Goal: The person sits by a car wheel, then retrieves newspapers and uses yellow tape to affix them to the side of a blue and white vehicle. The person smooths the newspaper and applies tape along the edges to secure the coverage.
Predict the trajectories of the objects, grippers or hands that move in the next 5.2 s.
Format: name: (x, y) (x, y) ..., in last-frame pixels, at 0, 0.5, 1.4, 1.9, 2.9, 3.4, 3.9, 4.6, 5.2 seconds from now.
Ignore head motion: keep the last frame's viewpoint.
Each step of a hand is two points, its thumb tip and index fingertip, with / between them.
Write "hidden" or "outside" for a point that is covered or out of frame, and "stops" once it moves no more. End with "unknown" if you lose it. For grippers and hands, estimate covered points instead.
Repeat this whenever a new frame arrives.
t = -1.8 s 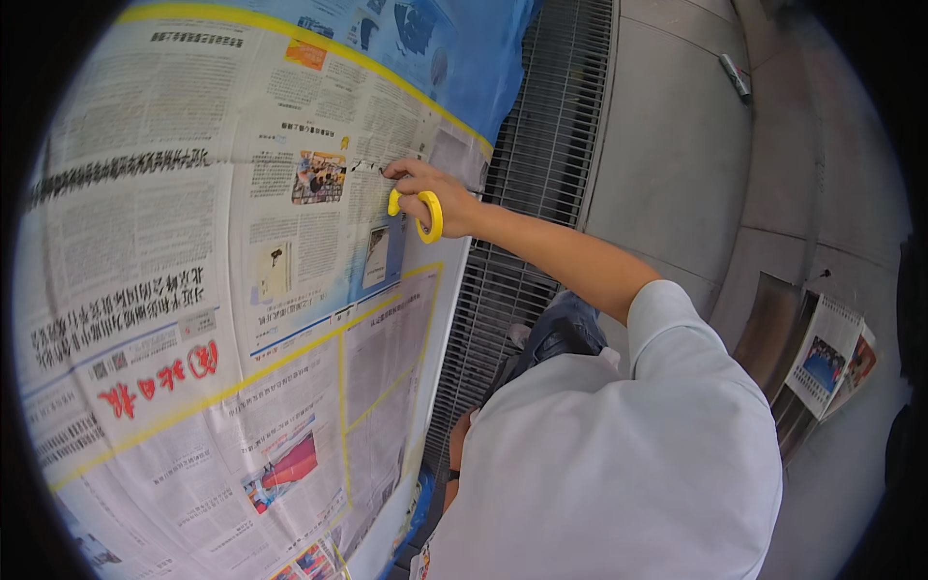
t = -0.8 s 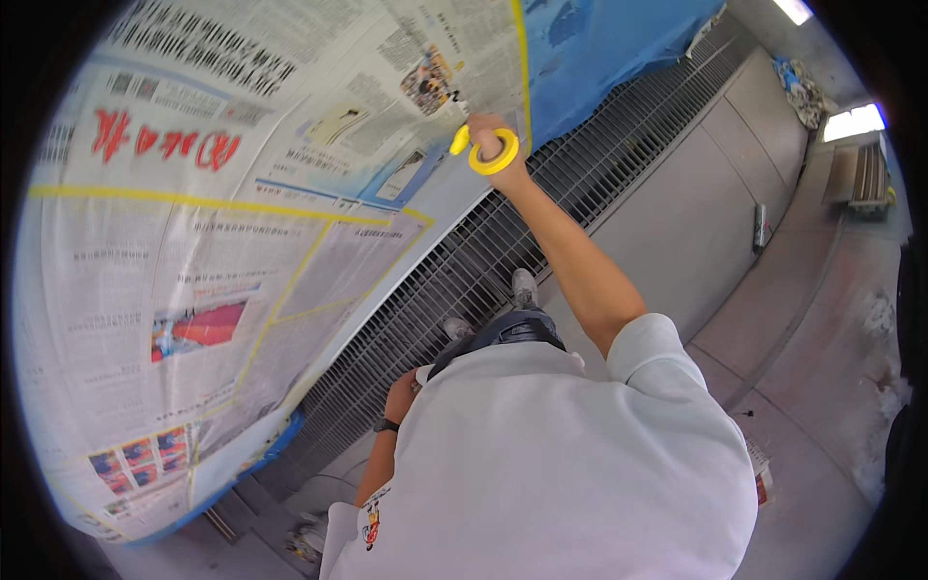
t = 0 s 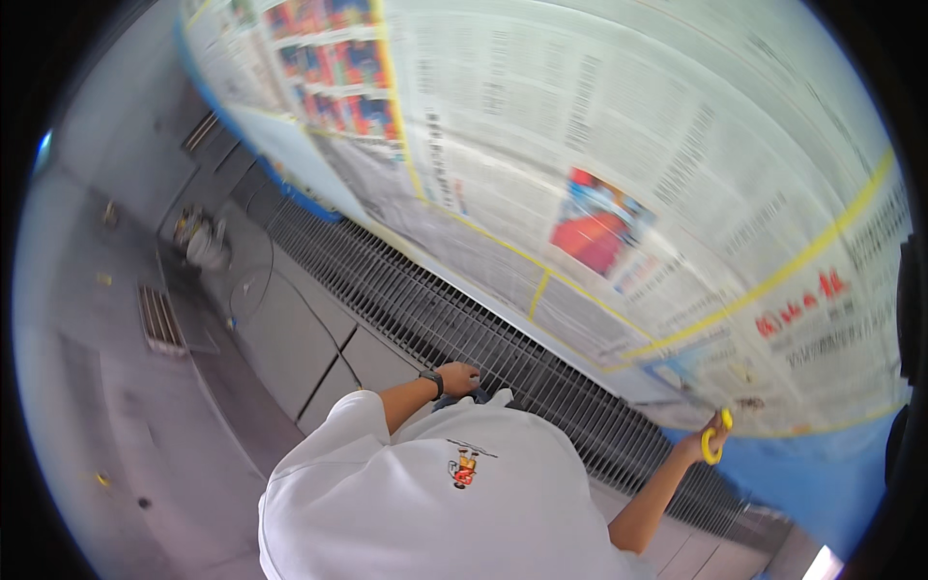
yellow masking tape roll: (710, 444) (738, 443) (750, 433) (764, 428) hidden hidden (713, 457) (721, 417) (703, 407)
newspaper-covered sliding van door: (599, 225) (599, 225) (631, 254) (635, 255) (626, 263) (612, 249) (644, 253) (540, 159) (511, 156)
left hand: (479, 384)/(476, 376) (461, 311)/(450, 295) (418, 214)/(411, 204) (420, 224)/(411, 213) (427, 225)/(414, 213) (427, 222)/(413, 209) (440, 198)/(429, 190) (415, 187)/(402, 182) (438, 201)/(428, 201)
right hand: (723, 432)/(724, 415) (742, 425)/(739, 412) (748, 419)/(748, 408) (761, 413)/(756, 398) (735, 385)/(733, 377) (728, 393)/(728, 386) (721, 445)/(722, 438) (741, 404)/(746, 389) (718, 388)/(720, 381)

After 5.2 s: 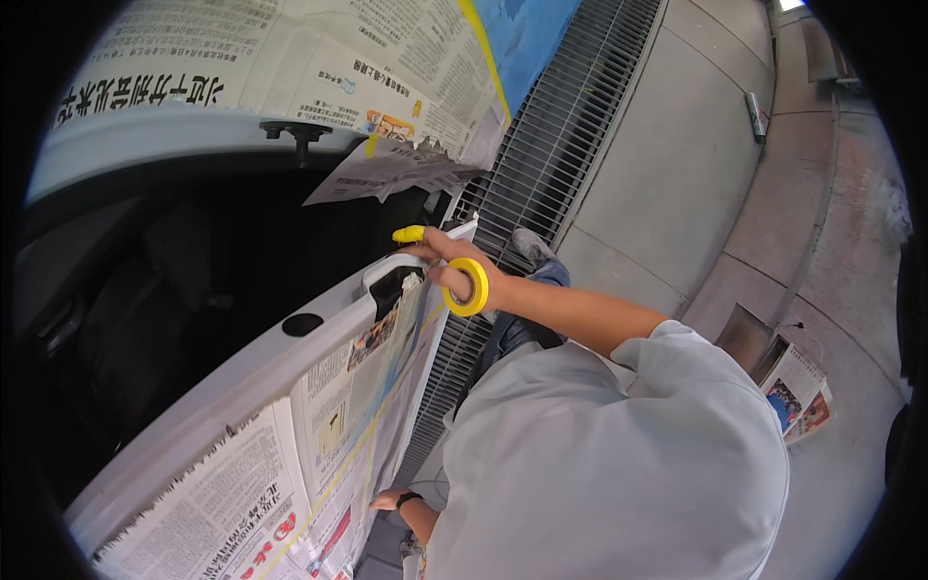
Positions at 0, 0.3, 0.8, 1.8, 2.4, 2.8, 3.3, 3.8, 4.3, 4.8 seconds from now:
yellow masking tape roll: (465, 287) (465, 327) (461, 370) (438, 359) (470, 322) (455, 296) (472, 302) (470, 447) (375, 567) (354, 562)
newspaper-covered sliding van door: (322, 534) (328, 540) (326, 557) (348, 569) (307, 482) (297, 449) (318, 450) (317, 491) outside (331, 560)
left hand: (365, 502)/(366, 497) (368, 506)/(374, 498) (417, 502)/(427, 496) (485, 463)/(483, 457) (573, 470)/(578, 465) (515, 483)/(516, 479) (473, 493)/(472, 490) (502, 512)/(505, 510) (456, 512)/(457, 510) (379, 519)/(370, 518)
right hand: (431, 272)/(419, 249) (429, 318)/(420, 297) (436, 365)/(403, 344) (417, 375)/(413, 359) (446, 326)/(446, 328) (437, 300)/(426, 294) (430, 311)/(421, 293) (468, 449)/(452, 441) (369, 563)/(360, 563) (358, 558)/(346, 561)

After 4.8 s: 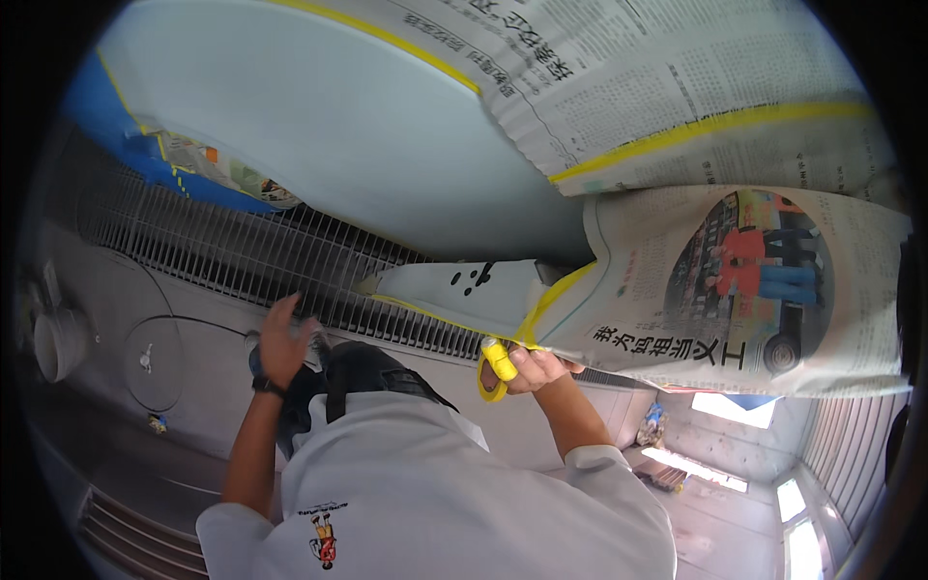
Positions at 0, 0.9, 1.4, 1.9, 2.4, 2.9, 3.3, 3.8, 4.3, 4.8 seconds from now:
yellow masking tape roll: (492, 377) (344, 350) (232, 327) (176, 299) (96, 270) (68, 259) (51, 264) (48, 269) (43, 269) (129, 391)
newspaper-covered sliding van door: (652, 348) (633, 341) (623, 338) (571, 329) (550, 312) (546, 271) (552, 257) (566, 294) (562, 366) (641, 335)
left hand: (305, 325)/(295, 301) (319, 304)/(332, 268) (227, 300)/(229, 264) (203, 303)/(201, 277) (165, 311)/(165, 287) (154, 304)/(153, 281) (154, 312)/(153, 290) (168, 329)/(164, 305) (174, 353)/(167, 330) (191, 375)/(183, 354)
right hand: (477, 378)/(485, 348) (349, 341)/(345, 302) (244, 328)/(230, 290) (189, 297)/(179, 261) (109, 258)/(102, 221) (78, 249)/(74, 214) (57, 254)/(54, 220) (43, 253)/(57, 218) unknown

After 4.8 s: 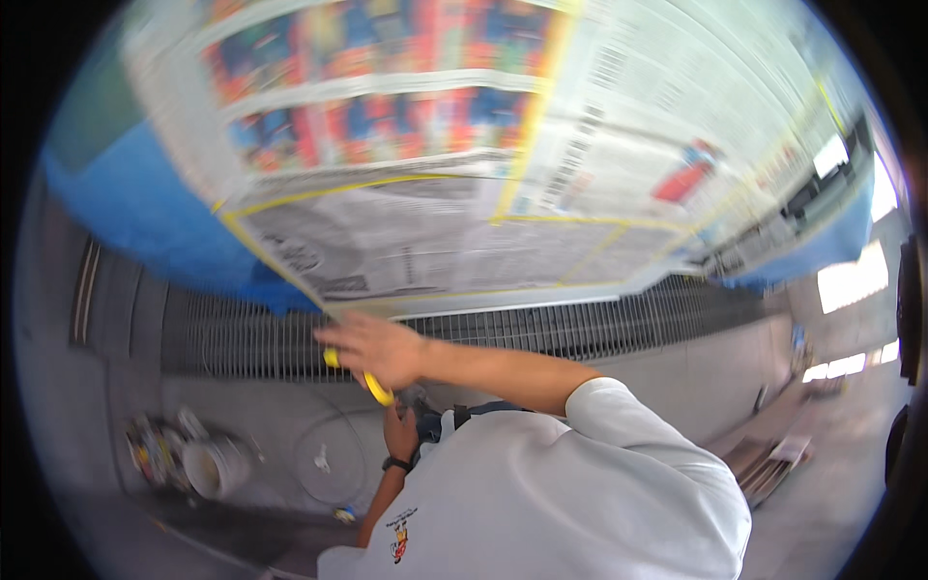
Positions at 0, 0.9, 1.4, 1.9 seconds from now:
yellow masking tape roll: (377, 387) (642, 394) (731, 391) (777, 411)
left hand: (414, 411)/(401, 400) (544, 385)/(537, 380) (665, 324)/(660, 323) (740, 343)/(737, 342)
right hand: (364, 375)/(348, 358) (645, 386)/(639, 386) (737, 384)/(732, 381) (781, 410)/(778, 407)

